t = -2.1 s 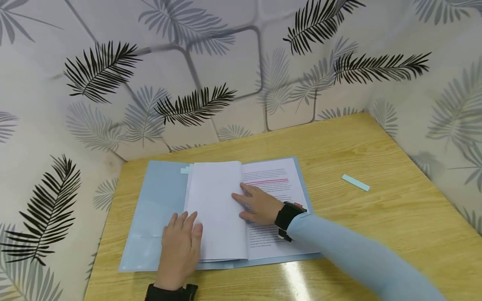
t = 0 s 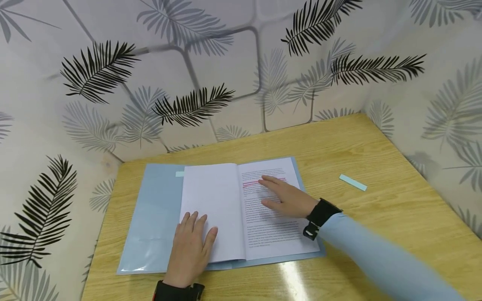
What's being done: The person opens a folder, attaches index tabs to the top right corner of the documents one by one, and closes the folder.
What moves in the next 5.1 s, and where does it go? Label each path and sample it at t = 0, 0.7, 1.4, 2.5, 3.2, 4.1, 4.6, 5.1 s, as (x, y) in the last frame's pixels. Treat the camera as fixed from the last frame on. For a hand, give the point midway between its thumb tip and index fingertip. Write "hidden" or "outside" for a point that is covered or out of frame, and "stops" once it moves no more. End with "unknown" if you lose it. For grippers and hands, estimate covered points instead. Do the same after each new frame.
light blue index tab pad: (353, 182) (352, 181) (350, 184) (262, 205) (262, 201) (262, 200) (264, 202) (261, 205)
left hand: (215, 217) (236, 216) (236, 218) (260, 199) (258, 199) (254, 195) (264, 199) (256, 199)
right hand: (261, 188) (344, 178) (345, 184) (265, 198) (267, 193) (267, 193) (266, 195) (263, 198)

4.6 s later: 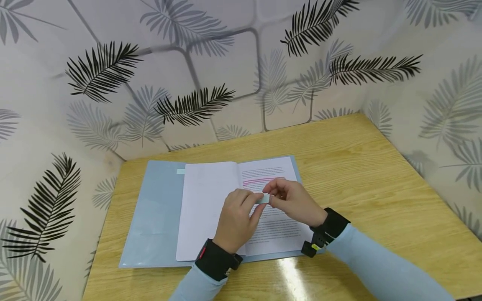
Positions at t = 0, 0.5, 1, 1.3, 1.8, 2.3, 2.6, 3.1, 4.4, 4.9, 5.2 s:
light blue index tab pad: (263, 199) (260, 201) (262, 202) (262, 204) (260, 202) (263, 199) (264, 202) (265, 200) (272, 196) (282, 187) (304, 179)
left hand: (263, 196) (256, 196) (252, 197) (253, 200) (258, 202) (262, 202) (261, 203) (260, 201) (256, 203) (253, 204) (249, 204)
right hand: (266, 193) (262, 195) (263, 195) (263, 195) (260, 195) (262, 196) (260, 199) (262, 197) (268, 191) (279, 183) (302, 178)

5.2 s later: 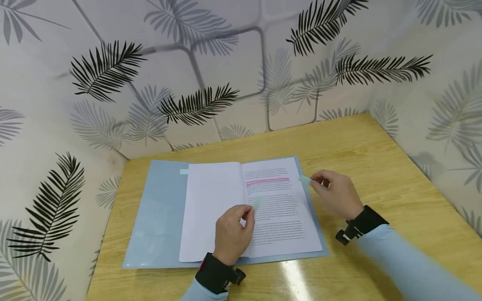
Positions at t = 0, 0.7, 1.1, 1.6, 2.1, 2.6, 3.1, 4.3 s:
light blue index tab pad: (309, 181) (334, 194) (326, 188) stops
single light blue index tab: (256, 204) (252, 200) (249, 200) (261, 199) (263, 199) (266, 202) (271, 200) (291, 168)
left hand: (253, 205) (250, 201) (251, 200) (262, 197) (267, 196) (269, 198) (268, 198) (268, 213)
right hand: (306, 180) (328, 189) (314, 185) (269, 196) (268, 192) (270, 194) (275, 192) (286, 168)

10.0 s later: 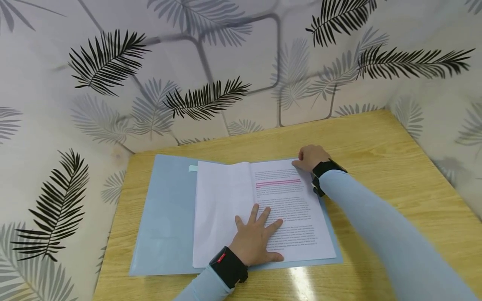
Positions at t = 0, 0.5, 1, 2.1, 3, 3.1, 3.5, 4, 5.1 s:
single light blue index tab: (292, 165) (291, 165) (295, 165) (293, 165) (293, 165) (293, 165) (295, 164) (294, 165) (305, 165)
right hand: (295, 162) (294, 162) (293, 164) (296, 162) (296, 160) (296, 160) (294, 164) (296, 161) (307, 200)

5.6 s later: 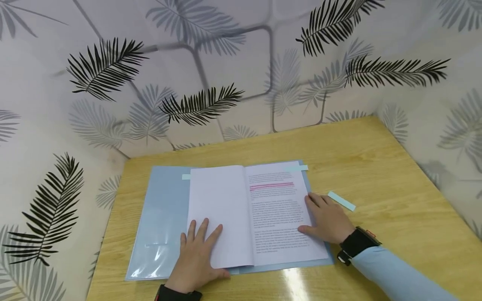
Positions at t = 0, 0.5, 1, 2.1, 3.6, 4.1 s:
page with pink highlighting: (283, 213) (283, 213) (283, 212) (282, 210) (227, 213) (221, 215)
single light blue index tab: (297, 168) (297, 168) (297, 168) (297, 164) (198, 174) (193, 175)
right hand: (299, 208) (299, 207) (297, 208) (302, 194) (254, 207) (247, 208)

